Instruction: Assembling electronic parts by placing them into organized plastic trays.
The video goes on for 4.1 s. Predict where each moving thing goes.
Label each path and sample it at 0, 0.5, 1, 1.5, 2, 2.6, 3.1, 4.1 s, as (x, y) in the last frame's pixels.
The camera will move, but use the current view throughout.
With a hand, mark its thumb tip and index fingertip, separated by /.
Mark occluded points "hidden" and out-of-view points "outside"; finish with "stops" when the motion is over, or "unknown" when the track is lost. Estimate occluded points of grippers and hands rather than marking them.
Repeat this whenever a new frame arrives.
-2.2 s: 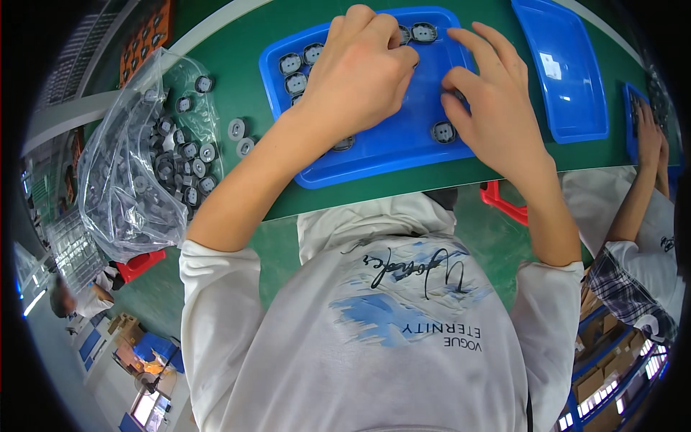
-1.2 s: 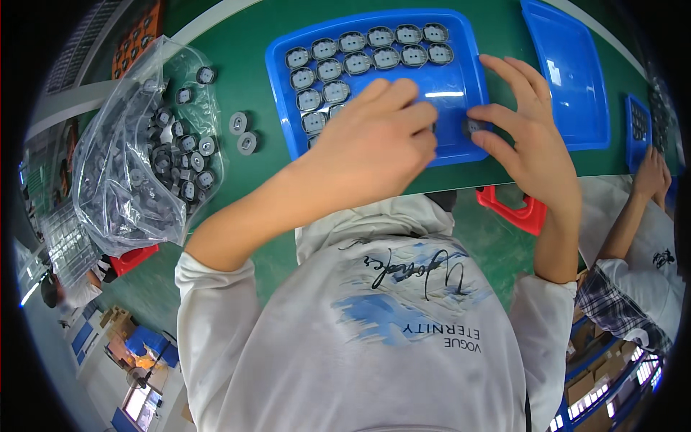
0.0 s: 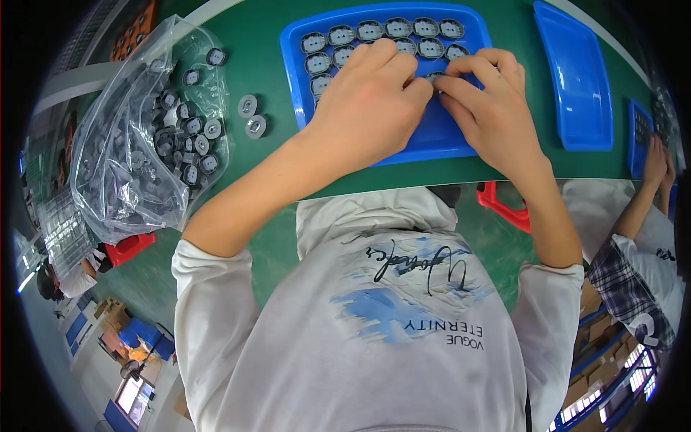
small grey oval part: (437, 82) (412, 72) stops
small grey oval part: (248, 106) (248, 106) (250, 112) (251, 118) (214, 98) (265, 104) (299, 89) hidden
small grey oval part: (216, 57) (216, 57) (216, 57) (216, 57) (328, 61) (468, 104) (460, 93) (461, 70)
left hand: (405, 104)/(415, 93) (382, 89)/(390, 77) (340, 85)/(347, 59) (289, 124)/(273, 100) (243, 75)/(231, 78) (276, 107)/(259, 85) (302, 105)/(298, 93) (431, 78)/(433, 71)
right hand: (453, 98)/(442, 82) (430, 87)/(419, 71) (460, 73)/(458, 53) (445, 53)/(438, 21) (232, 54)/(227, 44) (457, 104)/(472, 87) (464, 100)/(469, 84) (474, 76)/(480, 63)

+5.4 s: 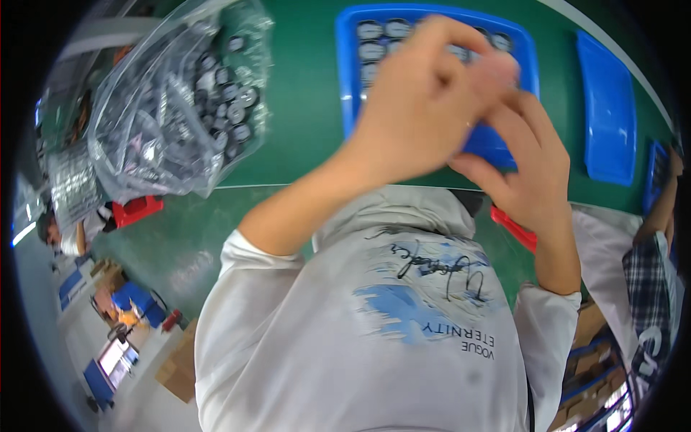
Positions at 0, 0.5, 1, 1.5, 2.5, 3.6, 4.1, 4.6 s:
small grey oval part: hidden (542, 105) (475, 118) (468, 103) hidden hidden (461, 98) (461, 98)
small grey oval part: hidden hidden hidden hidden hidden (466, 125) (490, 138) (489, 128)
small grey oval part: hidden hidden hidden hidden hidden (445, 111) (446, 119) (446, 127)
left hand: (505, 85)/(480, 69) (245, 44)/(237, 30) (438, 130)/(461, 122) (434, 112)/(446, 102) (232, 95)/(230, 80) (441, 124)/(463, 105) (450, 139)/(469, 128) (427, 129)/(444, 118)
right hand: (468, 139)/(480, 96) (546, 115)/(550, 91) (492, 120)/(497, 103) (477, 118)/(481, 96) (253, 96)/(249, 83) (516, 131)/(517, 111) (501, 139)/(497, 121) (486, 134)/(497, 124)

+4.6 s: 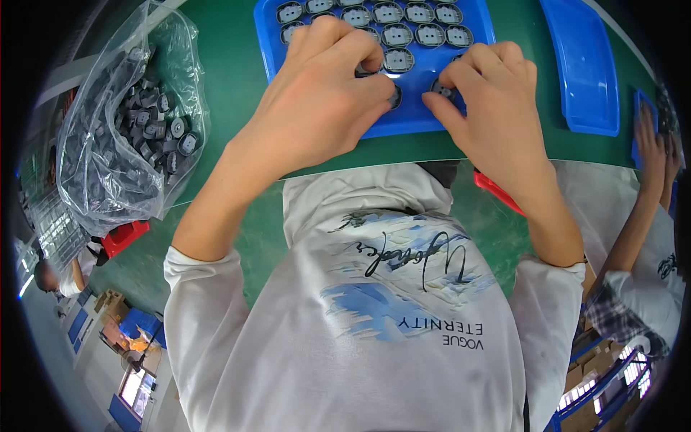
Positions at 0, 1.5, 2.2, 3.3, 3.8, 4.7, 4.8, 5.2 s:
small grey oval part: hidden (464, 67) (385, 70) stops
small grey oval part: (444, 89) (362, 86) stops
small grey oval part: (391, 96) (340, 93) stops
small grey oval part: hidden hidden hidden hidden hidden (543, 102) (531, 86) (465, 80)
small grey oval part: hidden hidden hidden hidden hidden (524, 126) (518, 113) hidden
left hand: (369, 103)/(385, 88) (283, 79)/(270, 61) (175, 77)/(161, 68) (307, 115)/(281, 79) (269, 123)/(216, 76) (246, 104)/(240, 86) (247, 102)/(241, 83) (251, 97)/(245, 89)
right hand: (440, 96)/(450, 83) (471, 83)/(475, 68) (489, 70)/(497, 52) (318, 60)/(247, 74) (298, 68)/(253, 63) (533, 101)/(526, 93) (519, 87)/(519, 82) (461, 84)/(468, 74)

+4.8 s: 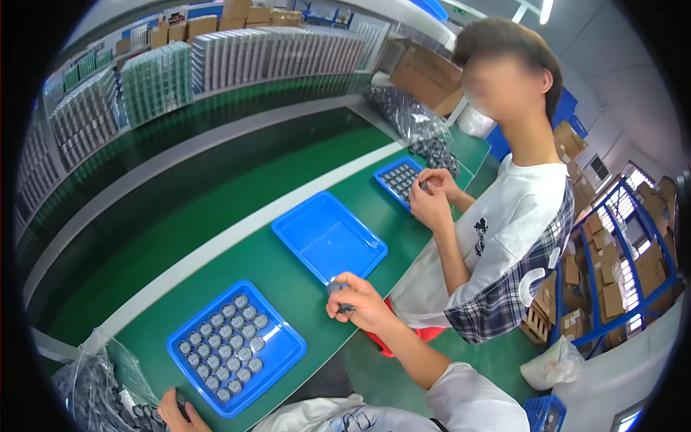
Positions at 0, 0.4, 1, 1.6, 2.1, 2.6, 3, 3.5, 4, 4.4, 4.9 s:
small grey oval part: (335, 288) (305, 319) (302, 324) (296, 316) (269, 344) stops
small grey oval part: hidden hidden (181, 406) (181, 401) (183, 401) (179, 400) (275, 368) (270, 359) (268, 360) stops
small grey oval part: (345, 308) hidden hidden hidden (304, 330) (339, 313) (340, 336) (331, 335) (330, 330) (314, 334) (283, 350)
left hand: (184, 406)/(172, 392) (185, 402)/(177, 396) (182, 417)/(174, 404) (188, 414)/(178, 402) (191, 412)/(180, 402) (191, 412)/(180, 405) (279, 384)/(278, 380) (275, 370)/(272, 368) (271, 372)/(265, 364) (259, 384)/(248, 360) (272, 373)/(262, 350)
right hand: (332, 294)/(330, 291) (305, 322)/(305, 312) (304, 333)/(303, 323) (313, 326)/(311, 321) (295, 345)/(285, 343) (329, 300)/(317, 308) (336, 339)/(321, 331) (325, 340)/(325, 324) (328, 340)/(328, 332) (319, 339)/(312, 335) (297, 355)/(287, 350)

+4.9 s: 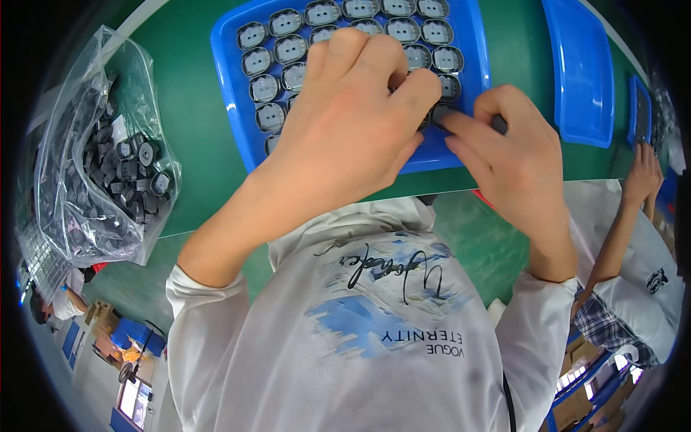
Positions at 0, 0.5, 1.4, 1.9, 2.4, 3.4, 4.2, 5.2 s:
blue plastic tray: (354, 84) (354, 84) (358, 79) (366, 78) (354, 42) outside stops
blue plastic tray: (581, 71) (581, 71) (581, 71) (581, 71) (581, 71) (560, 119) (387, 110) (399, 132)
small grey oval part: (443, 114) (445, 119) (453, 116) (458, 117) (458, 117) hidden hidden hidden
handful of small grey parts: hidden hidden hidden hidden hidden hidden (118, 120) (435, 171)
left hand: (400, 138)/(424, 97) (253, 122)/(221, 94) (304, 149)/(265, 48) (285, 155)/(233, 59) (147, 62)/(195, 23) (157, 118)/(130, 96) (148, 99)/(114, 100) (367, 137)/(405, 95)
right hand: (465, 144)/(460, 127) (460, 142)/(468, 123) (469, 134)/(465, 115) (508, 115)/(515, 91) (496, 60)/(482, 41) (502, 93)/(522, 76) (395, 197)/(379, 164) (463, 157)/(474, 121)

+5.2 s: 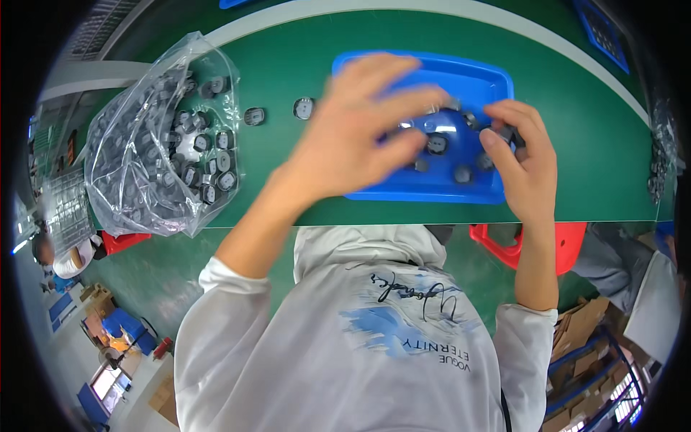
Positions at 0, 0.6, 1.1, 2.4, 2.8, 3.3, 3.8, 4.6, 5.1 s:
handful of small grey parts: (453, 146) (437, 165) stops
small grey oval part: (304, 108) (304, 108) (304, 108) (304, 108) (304, 108) (304, 108) (304, 108) (323, 101) (331, 98)
small grey oval part: (255, 116) hidden hidden hidden (287, 162) (308, 140) (302, 143) hidden hidden
small grey oval part: hidden (390, 128) (410, 92) (400, 86) (380, 72) (386, 82) (388, 70) (380, 71) (376, 71)
left hand: (398, 124)/(423, 87) (340, 114)/(360, 87) (350, 113)/(370, 104) (351, 100)/(354, 91) (302, 164)/(286, 142) (334, 146)/(315, 115) (327, 147)/(312, 119) (336, 122)/(299, 65) (330, 117)/(328, 91)
right hand: (476, 141)/(481, 112) (450, 160)/(444, 123) (412, 104)/(410, 84) (421, 103)/(412, 90) (407, 85)/(392, 74) (401, 80)/(397, 68) (400, 80)/(396, 67) (328, 160)/(313, 119) unknown

